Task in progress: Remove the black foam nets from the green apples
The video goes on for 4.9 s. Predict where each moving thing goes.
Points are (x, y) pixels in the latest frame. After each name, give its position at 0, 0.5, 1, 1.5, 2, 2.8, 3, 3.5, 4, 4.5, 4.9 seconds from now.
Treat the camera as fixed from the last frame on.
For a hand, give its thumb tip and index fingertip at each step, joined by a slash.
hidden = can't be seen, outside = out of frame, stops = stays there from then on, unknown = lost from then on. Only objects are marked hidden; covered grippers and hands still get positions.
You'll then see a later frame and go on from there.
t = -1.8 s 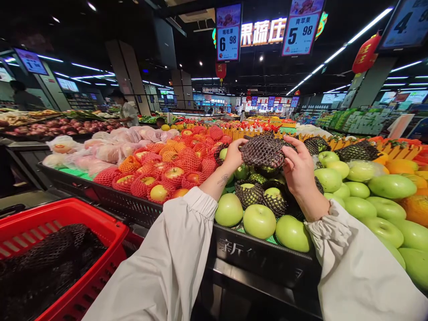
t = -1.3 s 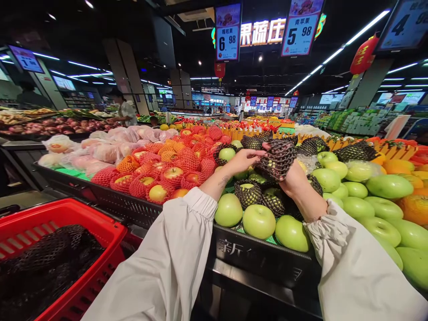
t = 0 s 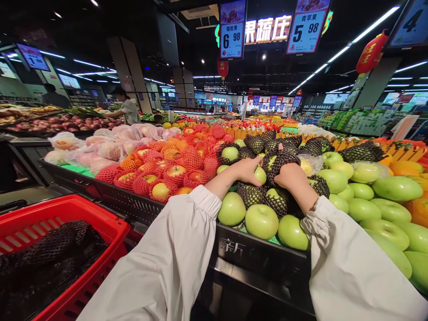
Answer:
black foam net: (284, 166) (283, 165) (272, 173) (280, 159) (277, 157) (281, 163) (284, 163) (260, 151) (265, 152) (265, 155) (285, 147)
green apple: (259, 175) (258, 166) (249, 147) (249, 140) (255, 138) (272, 155) (273, 157) (258, 151) (265, 154) (269, 157) (282, 149)
left hand: (259, 185)/(263, 168) (261, 175)/(265, 162) (245, 133)/(246, 139) (250, 137)/(247, 134) (256, 131)/(254, 134) (276, 148)/(282, 148) (280, 166)/(283, 151) unknown
right hand: (277, 177)/(278, 172) (275, 175)/(281, 171) (267, 182)/(262, 174) (272, 167)/(266, 163) (271, 166)/(261, 157) (262, 166)/(270, 146) (265, 165)/(270, 148) (266, 159)/(264, 153) (280, 151)/(278, 142) (265, 169)/(275, 142) (275, 160)/(300, 136)

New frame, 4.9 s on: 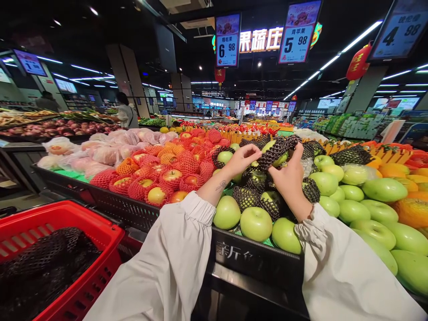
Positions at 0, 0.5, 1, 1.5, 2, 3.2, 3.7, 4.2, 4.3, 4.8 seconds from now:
black foam net: (277, 152) (278, 150) (269, 152) (266, 152) (258, 162) (265, 156) (226, 133) (242, 145) (244, 148) (252, 155)
green apple: (275, 153) (280, 154) (272, 155) (269, 156) (258, 164) (265, 157) (226, 134) (240, 144) (242, 148) (252, 156)
left hand: (267, 154)/(258, 156) (259, 142)/(253, 147) (264, 153)/(256, 154) (260, 149)/(255, 144) (262, 153)/(260, 149) (263, 154)/(263, 147) (239, 140)/(219, 127) (240, 155)/(237, 133) (240, 159)/(242, 137) (246, 170)/(246, 144)
right hand: (268, 164)/(291, 141) (271, 164)/(295, 141) (265, 168)/(282, 142) (264, 169)/(280, 143) (265, 161)/(267, 148) (258, 171)/(273, 145) (255, 170)/(274, 143) (249, 188)/(252, 171) (249, 187)/(254, 171) (249, 186)/(258, 168)

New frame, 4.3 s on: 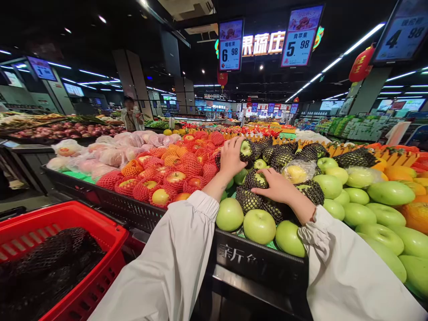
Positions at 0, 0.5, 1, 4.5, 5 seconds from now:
black foam net: (247, 151) (254, 157) (253, 155) hidden hidden
green apple: (245, 150) (254, 158) (251, 156) hidden hidden
bunch of black foam nets: hidden hidden hidden (8, 243) (125, 197)
left hand: (243, 161)/(245, 139) (249, 172)/(249, 146) (253, 160)/(249, 155) (11, 228)/(12, 224) unknown

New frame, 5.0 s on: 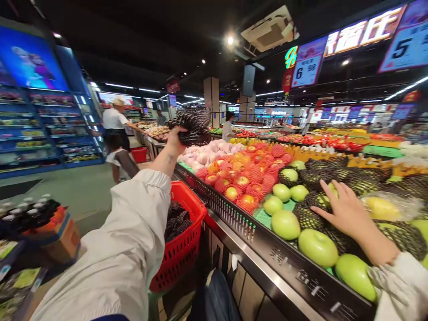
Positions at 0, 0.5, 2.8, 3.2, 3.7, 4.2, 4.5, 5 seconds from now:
bunch of black foam nets: (218, 188) (347, 170) (296, 165) stops
black foam net: hidden hidden (340, 182) (363, 186) (365, 178) (348, 190) (343, 191) (338, 192)
right hand: (311, 202)/(324, 181) (346, 188)/(370, 167) (335, 192)/(340, 190) (398, 181)/(372, 183) (352, 195)/(351, 184) (343, 197)/(345, 203) (339, 199)/(346, 208) (338, 203)/(342, 207)

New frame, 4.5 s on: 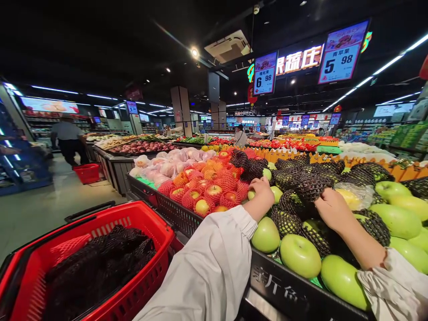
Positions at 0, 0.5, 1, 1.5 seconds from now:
green apple: (275, 194) (269, 197) (288, 178) (306, 178)
left hand: (271, 186)/(270, 181) (279, 197)/(274, 193) (282, 166)/(291, 175) (307, 178)/(305, 169)
right hand: (311, 196)/(318, 204) (310, 200)/(314, 204) (305, 203)/(303, 203) (296, 193)/(297, 181)

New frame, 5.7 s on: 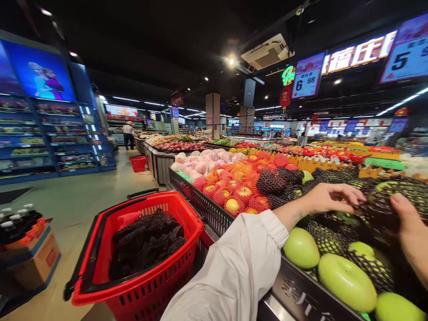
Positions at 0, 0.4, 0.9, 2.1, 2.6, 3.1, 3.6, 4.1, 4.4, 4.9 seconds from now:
black foam net: (395, 203) (397, 204) (393, 200) (363, 203) (365, 205) (365, 202) (310, 171) (377, 200) (377, 201) (395, 198)
green apple: (396, 202) (402, 204) (398, 202) (361, 204) (361, 205) (360, 202) (307, 173) (361, 203) (375, 206) (393, 204)
left hand: (364, 214)/(353, 204) (369, 228)/(359, 208) (358, 207)/(349, 198) (359, 231)/(361, 189) (359, 230)/(364, 192) (364, 226)/(365, 187) (326, 175)/(297, 168) (349, 218)/(362, 188) (345, 213)/(348, 189) (367, 211)/(368, 181)

